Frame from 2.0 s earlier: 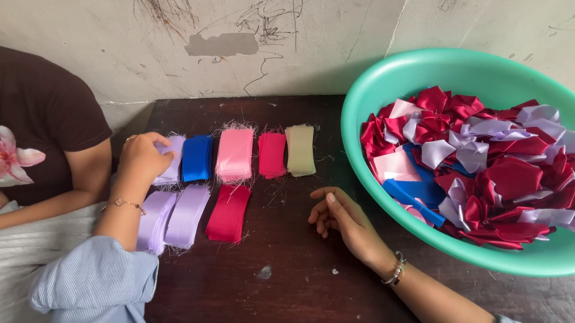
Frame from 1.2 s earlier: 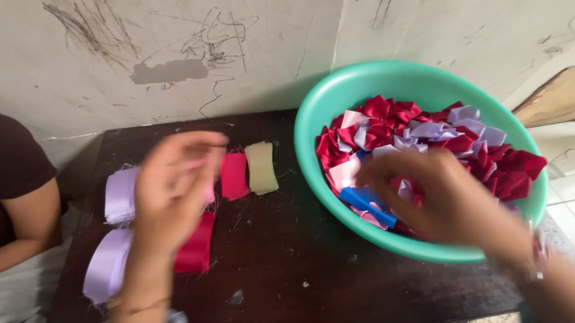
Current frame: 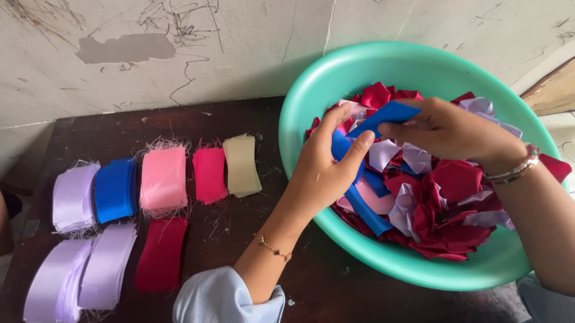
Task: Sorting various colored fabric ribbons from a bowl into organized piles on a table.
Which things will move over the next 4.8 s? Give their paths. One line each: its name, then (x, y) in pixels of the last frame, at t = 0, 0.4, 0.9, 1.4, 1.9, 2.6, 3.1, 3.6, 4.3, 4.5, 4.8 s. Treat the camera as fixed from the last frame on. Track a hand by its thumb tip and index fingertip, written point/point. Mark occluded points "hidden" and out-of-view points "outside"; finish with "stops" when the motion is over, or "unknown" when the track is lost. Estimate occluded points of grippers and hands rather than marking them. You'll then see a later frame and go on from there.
bunch of blue ribbon strips: (385, 118) (320, 111) (310, 110) (343, 117) (312, 113) (331, 113) (309, 114) (304, 112) (340, 117) (320, 115) (315, 116)
left hand: (371, 142)/(357, 108) (324, 101)/(333, 81) (318, 110)/(331, 89) (345, 125)/(354, 141) (309, 109)/(326, 91) (333, 110)/(348, 106) (306, 104)/(331, 97) (310, 114)/(320, 92) (341, 124)/(354, 123) (324, 110)/(349, 104) (314, 103)/(327, 92)
right hand: (389, 135)/(398, 147) (353, 152)/(349, 140) (362, 140)/(362, 135) (355, 128)/(360, 126) (345, 169)/(351, 153) (345, 143)/(349, 126) (355, 117)/(351, 109) (342, 158)/(343, 151) (350, 130)/(371, 137) (362, 137)/(367, 138) (368, 176)/(380, 168)

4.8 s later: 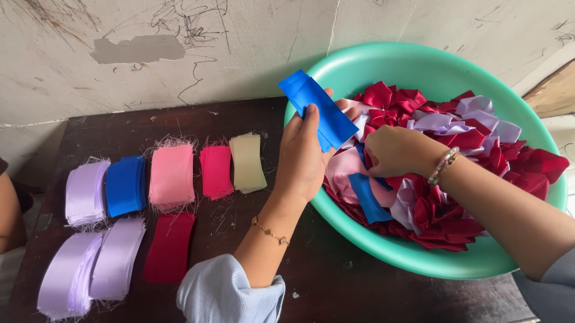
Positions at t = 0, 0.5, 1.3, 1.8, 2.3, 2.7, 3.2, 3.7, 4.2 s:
bunch of blue ribbon strips: (318, 109) (320, 111) (322, 109) (324, 103) (328, 104) (299, 109) (307, 120) stops
blue ribbon strip: (365, 158) (366, 157) (361, 111) (357, 102) hidden hidden hidden hidden hidden
left hand: (317, 96)/(330, 87) (316, 100)/(330, 87) (320, 109)/(339, 95) (330, 111)/(342, 124) (329, 112)/(346, 92) (307, 104)/(323, 89) (308, 105)/(330, 98) (322, 103)/(316, 127) (321, 102)/(319, 121)
right hand: (369, 172)/(381, 164) (379, 174)/(379, 161) (388, 122)/(380, 119) (376, 112)/(371, 108) (349, 128)/(348, 124) (364, 108)/(360, 102) (369, 164)/(381, 164) (357, 171)/(375, 165) (355, 172)/(356, 151)

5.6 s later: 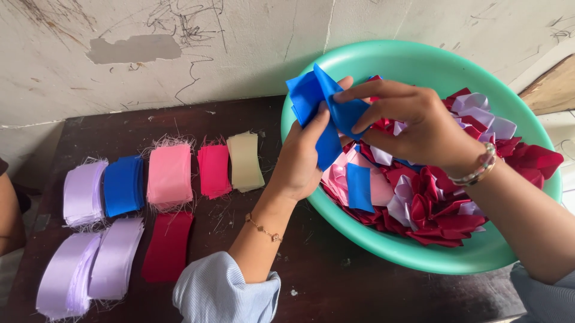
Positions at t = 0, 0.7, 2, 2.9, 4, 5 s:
bunch of blue ribbon strips: (314, 118) (349, 125) (314, 118) (316, 120) (317, 111) (312, 124)
blue ribbon strip: (359, 188) (359, 188) (338, 147) hidden hidden hidden
left hand: (328, 109)/(347, 83) (359, 123)/(370, 142) (324, 101)/(350, 95) (326, 99)/(350, 99) (329, 106)/(348, 112) (326, 105)/(347, 101)
right hand: (361, 137)/(362, 134) (366, 116)/(369, 91) (335, 169)/(328, 143) (373, 152)/(363, 140) (369, 112)/(359, 106) (381, 132)/(372, 98)

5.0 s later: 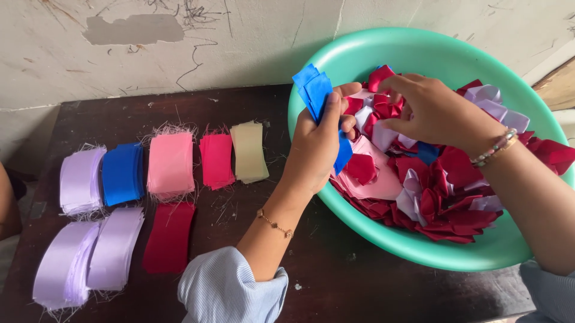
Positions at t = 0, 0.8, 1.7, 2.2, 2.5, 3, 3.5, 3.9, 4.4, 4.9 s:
bunch of blue ribbon strips: (323, 115) (324, 115) (325, 112) (324, 112) (325, 113) (325, 115) (351, 125) (324, 119) (345, 118) (331, 141)
blue ribbon strip: (426, 153) (411, 137) (361, 118) hidden hidden hidden hidden hidden hidden hidden
blue ribbon strip: hidden hidden (368, 146) (368, 146) (380, 134) (401, 134) hidden hidden hidden hidden
left hand: (339, 95)/(361, 91) (342, 95)/(362, 94) (338, 88)/(362, 87) (326, 87)/(349, 75) (328, 86)/(353, 77) (337, 88)/(364, 89) (364, 101)/(373, 135) (330, 89)/(350, 94) (367, 127)/(376, 129) (351, 115)/(364, 90)
right hand: (392, 125)/(384, 89) (424, 146)/(411, 132) (366, 137)/(350, 124) (372, 136)/(370, 116) (379, 152)/(383, 142) (409, 140)/(401, 125) (364, 121)/(379, 70) (352, 191)/(340, 69) (353, 168)/(343, 70) (359, 199)/(358, 62)

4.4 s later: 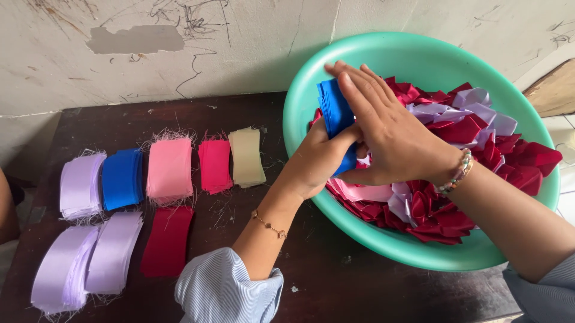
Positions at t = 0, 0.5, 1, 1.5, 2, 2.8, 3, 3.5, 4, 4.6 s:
bunch of blue ribbon strips: (337, 124) (324, 145) (240, 196) (256, 201) (263, 202) (265, 205) (255, 216) (275, 197) (109, 168) (118, 175)
left hand: (359, 132)/(367, 134) (342, 120)/(355, 97) (237, 173)/(232, 152) (260, 198)/(255, 180) (273, 204)/(275, 188) (269, 211)/(267, 170) (260, 204)/(253, 188) (277, 215)/(267, 190) (98, 171)/(81, 144) (103, 164)/(87, 156)
right hand: (346, 172)/(334, 78) (351, 201)/(348, 71) (286, 217)/(266, 190) (280, 228)/(265, 204) (278, 234)/(266, 209) (280, 228)/(268, 213) (274, 234)/(263, 231) (281, 224)/(276, 216) (278, 223)/(273, 203) (275, 221)/(271, 204)

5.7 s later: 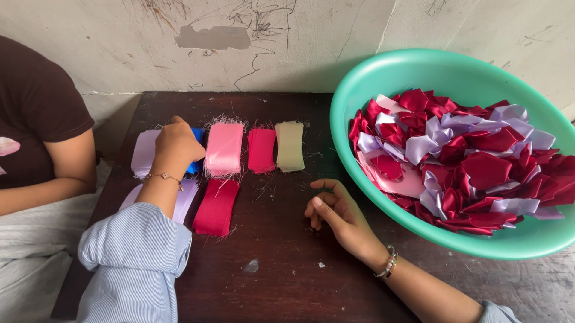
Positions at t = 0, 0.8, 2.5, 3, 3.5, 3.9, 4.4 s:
lavender ribbon strip: hidden hidden (373, 143) (373, 143) (373, 143) (373, 143) (388, 118)
left hand: (193, 149)/(176, 130) (185, 138)/(173, 128) unknown
right hand: (319, 199)/(313, 186) (319, 199)/(310, 191) (322, 200)/(311, 195) (320, 201)/(309, 196) (360, 208)/(348, 208) (398, 154)/(402, 146) (409, 110)/(403, 111)

